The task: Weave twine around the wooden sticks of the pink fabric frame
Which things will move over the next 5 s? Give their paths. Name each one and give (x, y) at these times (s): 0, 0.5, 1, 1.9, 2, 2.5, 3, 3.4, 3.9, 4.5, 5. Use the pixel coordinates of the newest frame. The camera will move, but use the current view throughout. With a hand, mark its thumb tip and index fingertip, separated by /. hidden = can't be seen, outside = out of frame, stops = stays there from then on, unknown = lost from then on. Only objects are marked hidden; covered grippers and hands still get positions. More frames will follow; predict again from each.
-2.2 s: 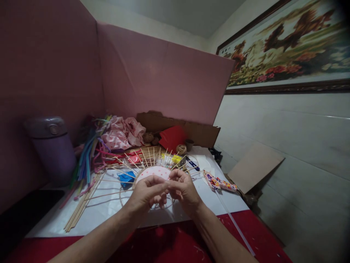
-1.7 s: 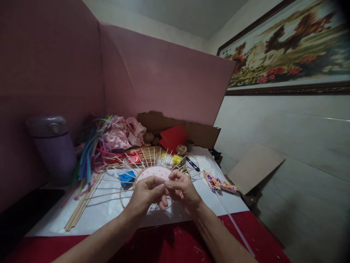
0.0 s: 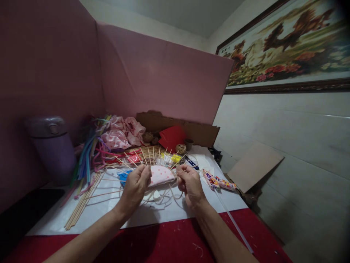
length of jute twine: (171, 186) (170, 184) (174, 185) (163, 173) (163, 173) (162, 177) stops
left hand: (151, 166)/(148, 179) (132, 168)/(138, 165) (173, 188)/(169, 198) (157, 171)/(158, 176) (159, 172)/(159, 176) (163, 176)/(160, 179) (167, 180)/(164, 186) (166, 182)/(165, 188) (167, 180)/(164, 185) (165, 179)/(162, 185) (162, 179)/(161, 180)
right hand: (176, 165)/(179, 170) (170, 169)/(171, 174) (192, 161)/(182, 169) (168, 173)/(169, 177) (167, 174)/(168, 178) (161, 179)/(161, 181) (163, 177)/(166, 182) (163, 176)/(165, 182) (162, 177)/(166, 180) (160, 179)/(164, 182) (163, 178)/(165, 182)

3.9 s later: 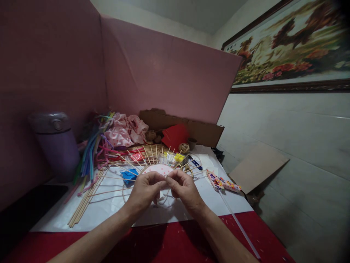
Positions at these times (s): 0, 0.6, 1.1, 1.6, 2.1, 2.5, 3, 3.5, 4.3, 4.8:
left hand: (171, 180)/(168, 185) (169, 179)/(165, 185) (166, 179)/(165, 180) (164, 182)/(164, 178) (164, 183)/(172, 182) (162, 183)/(171, 174) (164, 181)/(167, 185) stops
right hand: (166, 176)/(170, 180) (164, 179)/(168, 182) (167, 177)/(169, 182) (167, 191)/(165, 193) (169, 186)/(170, 188) (169, 181)/(171, 183) (165, 183)/(169, 186) (167, 178)/(170, 185) stops

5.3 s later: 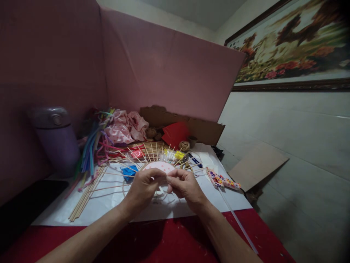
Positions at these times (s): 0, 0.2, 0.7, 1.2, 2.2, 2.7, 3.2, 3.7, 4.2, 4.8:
left hand: (165, 178)/(168, 179) (165, 176)/(165, 182) (164, 173)/(163, 181) (166, 172)/(164, 180) (165, 173)/(164, 180) (166, 173)/(160, 181) (168, 176)/(165, 180) (170, 185)/(167, 186) (166, 182)/(165, 184) (168, 178)/(168, 186)
right hand: (166, 176)/(168, 179) (166, 174)/(168, 179) (169, 180)/(171, 181) (166, 175)/(165, 175) (166, 177)/(168, 182) (167, 179)/(170, 183) (165, 176)/(168, 182) (167, 178)/(165, 182) (172, 179)/(168, 182) (169, 176)/(167, 178)

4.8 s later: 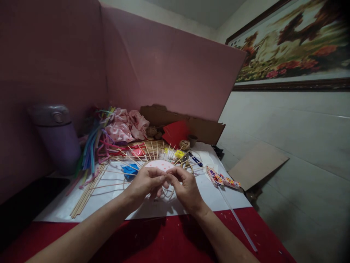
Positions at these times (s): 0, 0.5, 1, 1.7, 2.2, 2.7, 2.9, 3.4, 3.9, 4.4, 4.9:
left hand: (168, 176)/(168, 184) (171, 178)/(163, 184) (171, 177)/(165, 185) (169, 179)/(165, 186) (168, 177)/(167, 182) (169, 178)/(165, 183) (169, 177)/(162, 185) (167, 178)/(162, 185) (162, 182)/(159, 189) (165, 179)/(161, 185) (166, 180)/(166, 183)
right hand: (169, 174)/(167, 176) (171, 178)/(168, 182) (172, 175)/(169, 180) (172, 174)/(169, 178) (172, 174)/(169, 178) (170, 173)/(168, 175) (168, 174)/(168, 179) (169, 177)/(166, 180) (168, 179)/(165, 182) (168, 180)/(164, 183) (171, 177)/(167, 180)

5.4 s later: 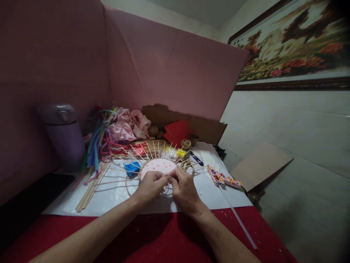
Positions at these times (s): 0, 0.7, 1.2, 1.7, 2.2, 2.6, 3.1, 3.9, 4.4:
pink polka-dot fabric frame with wooden sticks: (159, 167) (159, 167) (159, 167) (159, 167) (159, 167) (155, 165) (159, 161) (152, 143) (140, 133)
length of jute twine: (168, 179) (168, 167) (170, 169) (165, 172) (171, 178) (168, 179) (170, 178) (170, 170) (174, 165)
left hand: (168, 179)/(166, 186) (170, 171)/(172, 171) (169, 169)/(171, 169) (166, 171)/(164, 175) (161, 173)/(163, 179) (154, 175)/(156, 175) (156, 167)/(156, 166) (150, 153)/(148, 151) (139, 138)/(133, 133)
right hand: (171, 178)/(169, 182) (167, 170)/(165, 170) (168, 171)/(169, 179) (165, 170)/(166, 176) (177, 164)/(178, 170) (174, 166)/(173, 169) (177, 167)/(175, 169) (187, 166)/(184, 165) (208, 155)/(205, 157)

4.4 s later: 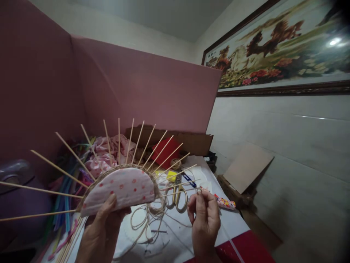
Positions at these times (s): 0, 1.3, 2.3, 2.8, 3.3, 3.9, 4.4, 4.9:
pink polka-dot fabric frame with wooden sticks: (119, 187) (83, 140) hidden hidden hidden (157, 221) (155, 225) (156, 225)
length of jute twine: (164, 213) (161, 220) (187, 198) (198, 189) (191, 188) (187, 187) (184, 187) (184, 184)
left hand: (119, 193)/(112, 183) (76, 127)/(73, 122) unknown
right hand: (199, 196)/(197, 196) (202, 188)/(201, 191) unknown

